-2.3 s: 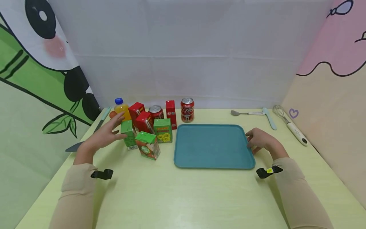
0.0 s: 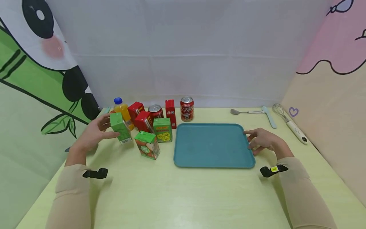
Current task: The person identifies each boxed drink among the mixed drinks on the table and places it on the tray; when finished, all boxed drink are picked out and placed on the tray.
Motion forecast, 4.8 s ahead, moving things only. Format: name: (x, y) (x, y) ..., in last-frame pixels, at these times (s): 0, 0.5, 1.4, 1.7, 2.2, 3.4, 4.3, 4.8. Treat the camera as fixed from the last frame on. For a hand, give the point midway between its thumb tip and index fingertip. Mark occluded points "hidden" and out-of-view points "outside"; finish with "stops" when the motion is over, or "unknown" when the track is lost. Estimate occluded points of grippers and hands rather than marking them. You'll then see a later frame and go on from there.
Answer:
green drink carton: (121, 128) (110, 123) (149, 129) (160, 133) (184, 139) (225, 141) (229, 135) (234, 128)
left hand: (113, 124) (103, 119) (141, 124) (152, 128) (176, 133) (217, 136) (219, 137) (223, 130)

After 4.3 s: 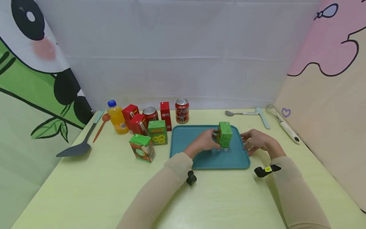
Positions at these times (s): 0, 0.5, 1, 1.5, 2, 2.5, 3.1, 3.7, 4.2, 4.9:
green drink carton: (224, 136) (229, 129) (224, 125) stops
left hand: (214, 139) (219, 132) (215, 128) (213, 126) (209, 130) (201, 134) (170, 127) (129, 121) (135, 138) (138, 143)

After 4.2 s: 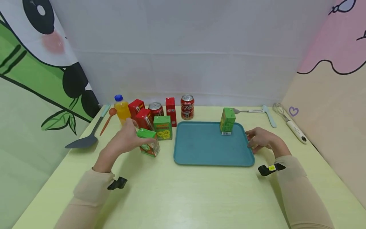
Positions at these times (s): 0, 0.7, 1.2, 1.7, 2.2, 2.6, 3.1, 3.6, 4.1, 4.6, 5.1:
green and orange juice carton: (148, 142) (148, 142) (148, 142) (149, 141) (148, 141) (148, 141) (153, 143) (165, 142) (182, 140) (191, 139) (199, 135)
left hand: (141, 132) (144, 138) (143, 140) (143, 138) (143, 138) (143, 139) (148, 141) (159, 141) (176, 138) (185, 137) (193, 133)

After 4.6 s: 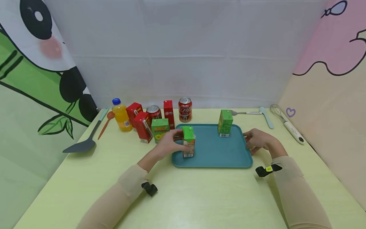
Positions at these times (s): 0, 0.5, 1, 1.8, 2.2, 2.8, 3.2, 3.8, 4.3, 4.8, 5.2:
green and orange juice carton: (189, 141) (197, 137) (202, 132) (210, 126) (211, 123) stops
left hand: (183, 139) (191, 135) (196, 129) (204, 122) (204, 120) (204, 120) (205, 120) (206, 120) (202, 123) (194, 124) (174, 121)

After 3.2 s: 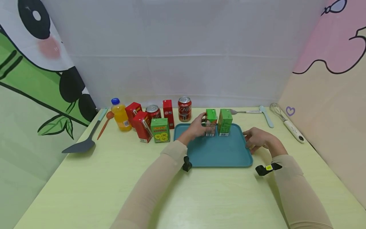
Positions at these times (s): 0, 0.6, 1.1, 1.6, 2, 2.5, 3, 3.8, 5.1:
left hand: (204, 119) (205, 119) (202, 122) (193, 124) (174, 121) (163, 120) (163, 121) (162, 121) (160, 132)

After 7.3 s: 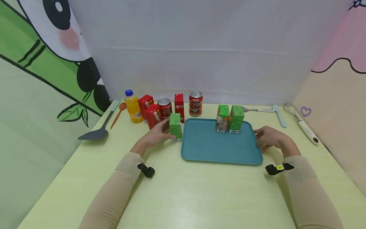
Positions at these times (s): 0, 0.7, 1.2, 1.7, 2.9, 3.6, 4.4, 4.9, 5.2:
green carton with yellow flowers: (176, 127) (181, 124) (197, 125) (200, 126) (207, 118) stops
left hand: (170, 127) (175, 123) (191, 125) (193, 127) (200, 120) (199, 119) (186, 126) (157, 114) (146, 107)

